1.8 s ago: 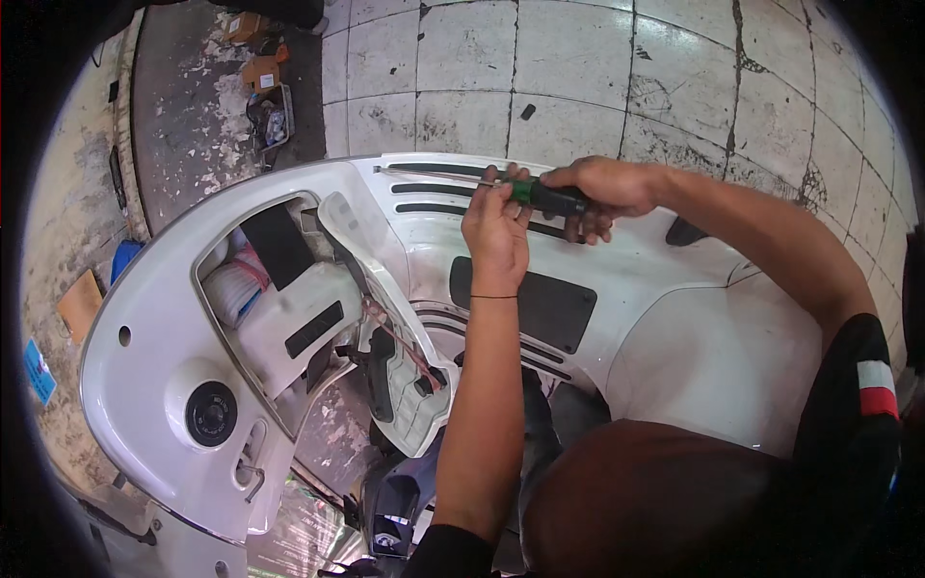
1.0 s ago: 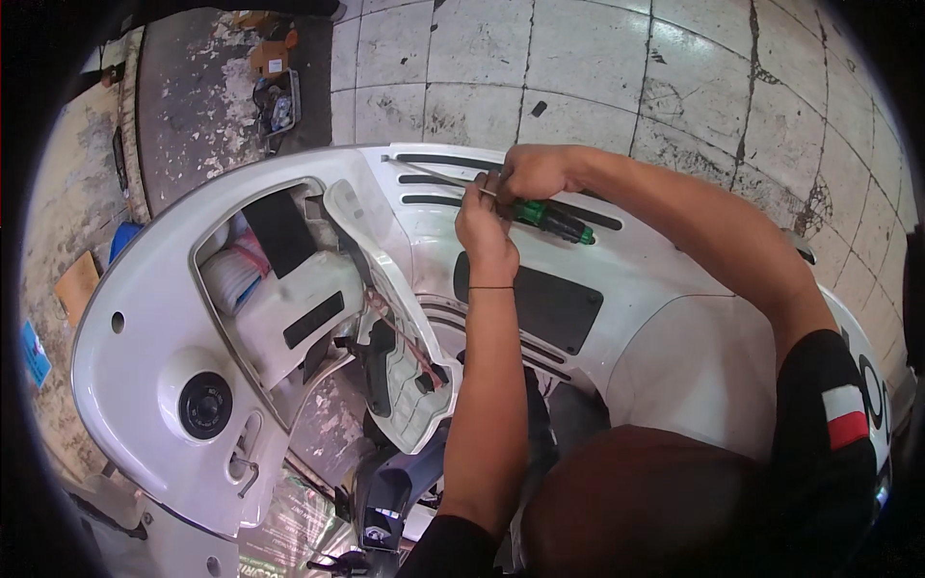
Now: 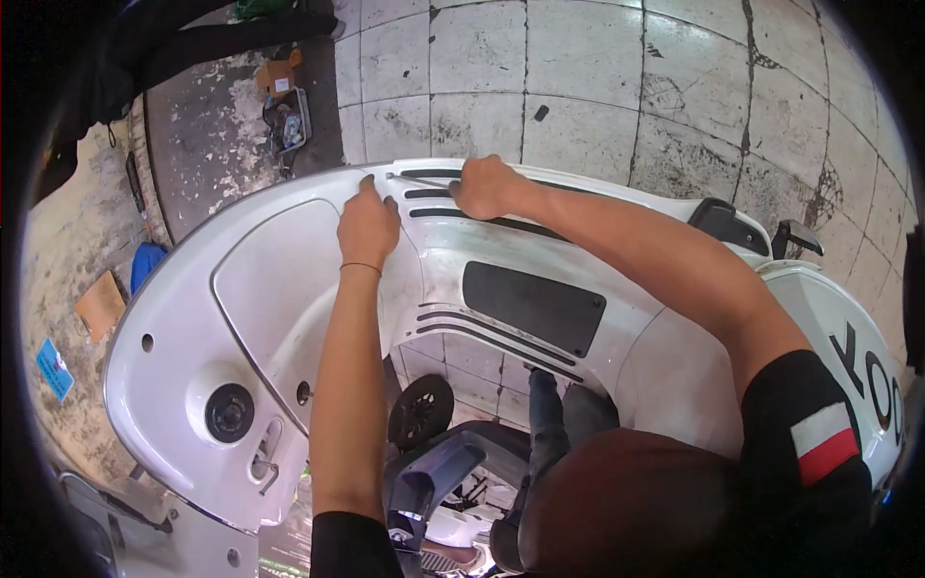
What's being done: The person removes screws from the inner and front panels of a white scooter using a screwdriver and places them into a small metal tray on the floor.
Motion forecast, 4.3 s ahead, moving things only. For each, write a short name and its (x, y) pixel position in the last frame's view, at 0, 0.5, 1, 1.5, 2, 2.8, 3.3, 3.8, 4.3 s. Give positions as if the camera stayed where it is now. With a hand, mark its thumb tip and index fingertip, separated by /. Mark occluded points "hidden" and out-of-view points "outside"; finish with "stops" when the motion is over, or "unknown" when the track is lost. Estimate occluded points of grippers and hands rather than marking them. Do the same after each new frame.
green-handled screwdriver: (448, 188) (438, 184) (438, 191) (566, 142) (573, 82) (296, 285) (368, 343) (272, 422) (224, 488)
white glovebox lid: (289, 296) (284, 292) (285, 295) (288, 292) (311, 306) (379, 326) stops
left hand: (389, 202)/(371, 184) (393, 183)/(392, 180) (396, 186)/(391, 179) (419, 180)/(406, 176) (491, 201)/(483, 195) (439, 426)/(456, 402) (194, 339)/(209, 308) (159, 343)/(160, 319) (174, 358)/(191, 308)
right hand: (466, 196)/(469, 189) (455, 182)/(461, 174) (460, 189)/(461, 179) (526, 158)/(532, 151) (530, 60)/(539, 60) (321, 282)/(328, 269) (452, 360)/(368, 320) outside/(234, 454) outside/(243, 506)

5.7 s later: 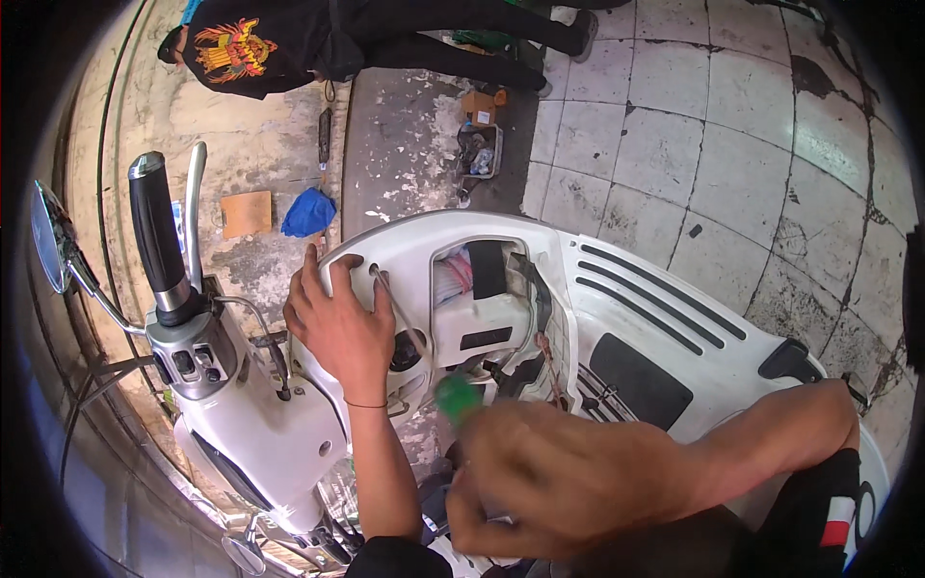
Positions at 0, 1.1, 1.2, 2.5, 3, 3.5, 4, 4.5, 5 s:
green-handled screwdriver: (445, 383) (437, 384) (438, 384) (445, 376) (451, 369) (449, 371) (446, 377) (457, 387) (464, 387)
left hand: (373, 283)/(350, 263) (409, 334)/(426, 294) (408, 332)/(424, 294) (445, 353)/(440, 328) (454, 345)/(432, 314) (444, 326)/(424, 300) (442, 318)/(403, 308) (382, 318)/(409, 319) (397, 322)/(413, 281)
right hand: (492, 476)/(471, 454) (511, 479)/(493, 450) (513, 480)/(493, 453) (474, 503)/(428, 484) (496, 475)/(463, 451) (510, 479)/(480, 450) (497, 484)/(474, 460) (510, 491)/(472, 464) (511, 458)/(494, 431)

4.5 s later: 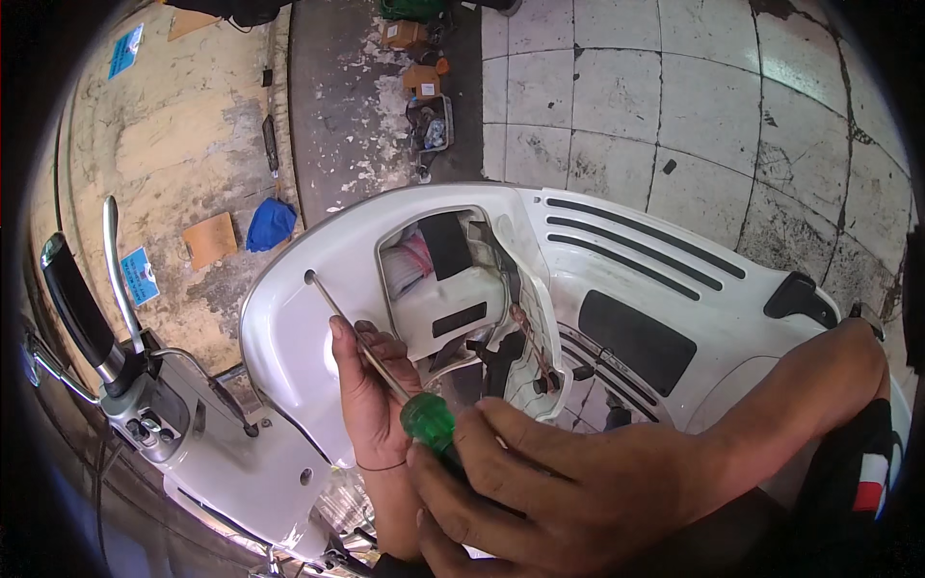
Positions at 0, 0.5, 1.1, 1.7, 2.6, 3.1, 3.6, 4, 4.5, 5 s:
green-handled screwdriver: (408, 400) (418, 397) (408, 413) (404, 396) (397, 409) (404, 407) (407, 429) (398, 420) (391, 419) (391, 433)
left hand: (327, 335)/(354, 330) (343, 336)/(352, 287) (325, 334)/(341, 287) (322, 329)/(334, 286) (321, 334)/(328, 284) (322, 333)/(333, 314) (319, 342)/(333, 297) (319, 325)/(337, 291) (319, 327)/(330, 292) (317, 333)/(330, 297)
right hand: (476, 517)/(422, 496) (477, 475)/(447, 451) (475, 513)/(444, 483) (443, 505)/(420, 491) (460, 506)/(422, 496) (438, 521)/(414, 508) (466, 521)/(475, 517) (460, 521)/(464, 513) (458, 519)/(448, 503) (455, 560)/(458, 538)

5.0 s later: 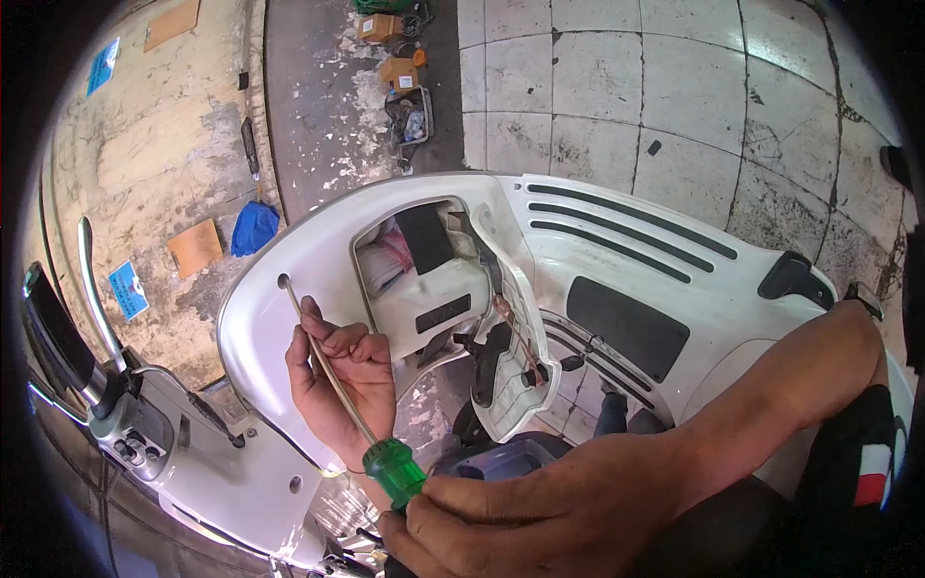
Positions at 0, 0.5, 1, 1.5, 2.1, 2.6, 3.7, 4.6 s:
green-handled screwdriver: (371, 441) (375, 429) (373, 415) (363, 430) (376, 441) (371, 427) (394, 469) (432, 177)
left hand: (293, 334)/(304, 295) (293, 331)/(303, 292) (281, 324)/(306, 302) (289, 333)/(291, 288) (293, 338)/(298, 286) (291, 331)/(298, 281) (278, 299)/(283, 259) (583, 438)/(587, 449)
right hand: (445, 576)/(446, 554) (452, 560)/(430, 541) (431, 541)/(429, 538) (431, 545)/(438, 530) outside/(455, 551) (451, 569)/(451, 542) outside (513, 69)/(512, 1)

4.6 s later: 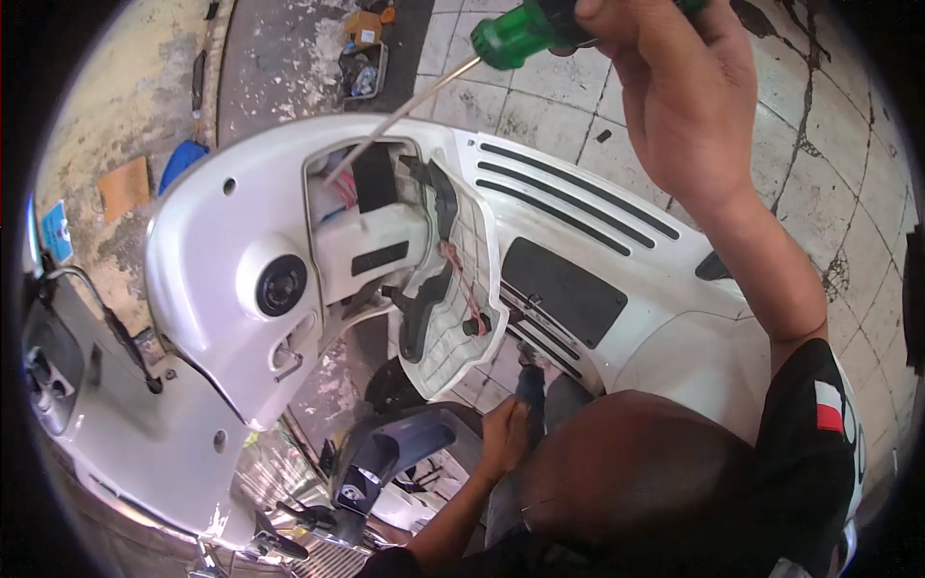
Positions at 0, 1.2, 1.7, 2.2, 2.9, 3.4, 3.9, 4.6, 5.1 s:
left hand: (522, 399)/(525, 412) (544, 405)/(548, 398) (564, 356)/(567, 349) (557, 283)/(552, 268) (500, 324)/(496, 322) (541, 325)/(534, 319) (373, 562)/(370, 568) unknown

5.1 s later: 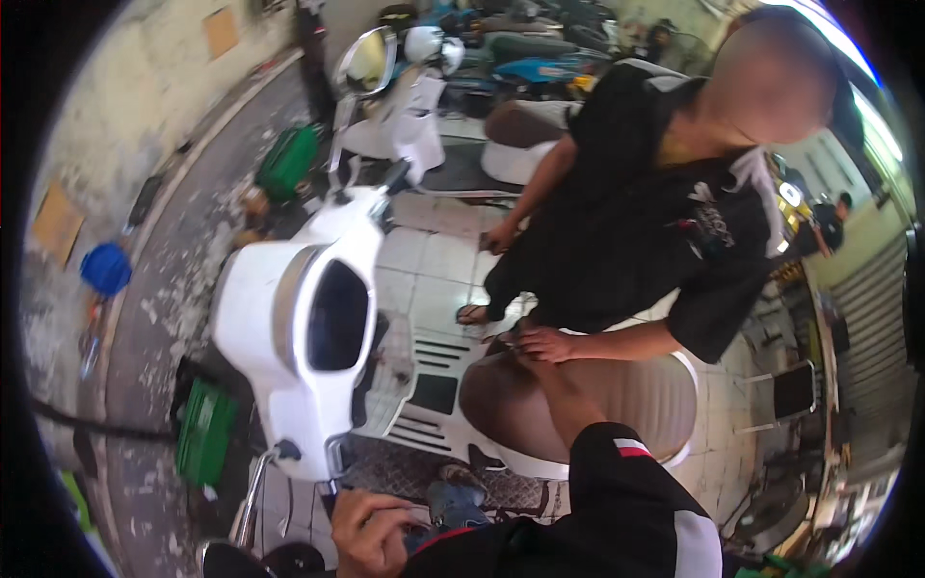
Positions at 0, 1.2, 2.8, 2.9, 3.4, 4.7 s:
green-handled screwdriver: hidden hidden (261, 474) (247, 468) (217, 407) (210, 400)
left hand: (402, 521)/(408, 521) (304, 522)/(309, 519) (213, 237)/(211, 242) (224, 210)/(222, 214) (256, 283)/(266, 282) (219, 276)/(223, 271)
right hand: (522, 352)/(512, 349) (414, 482)/(418, 473) (257, 474)/(250, 477) (234, 473)/(231, 474) (211, 406)/(219, 420) (200, 383)/(198, 394)

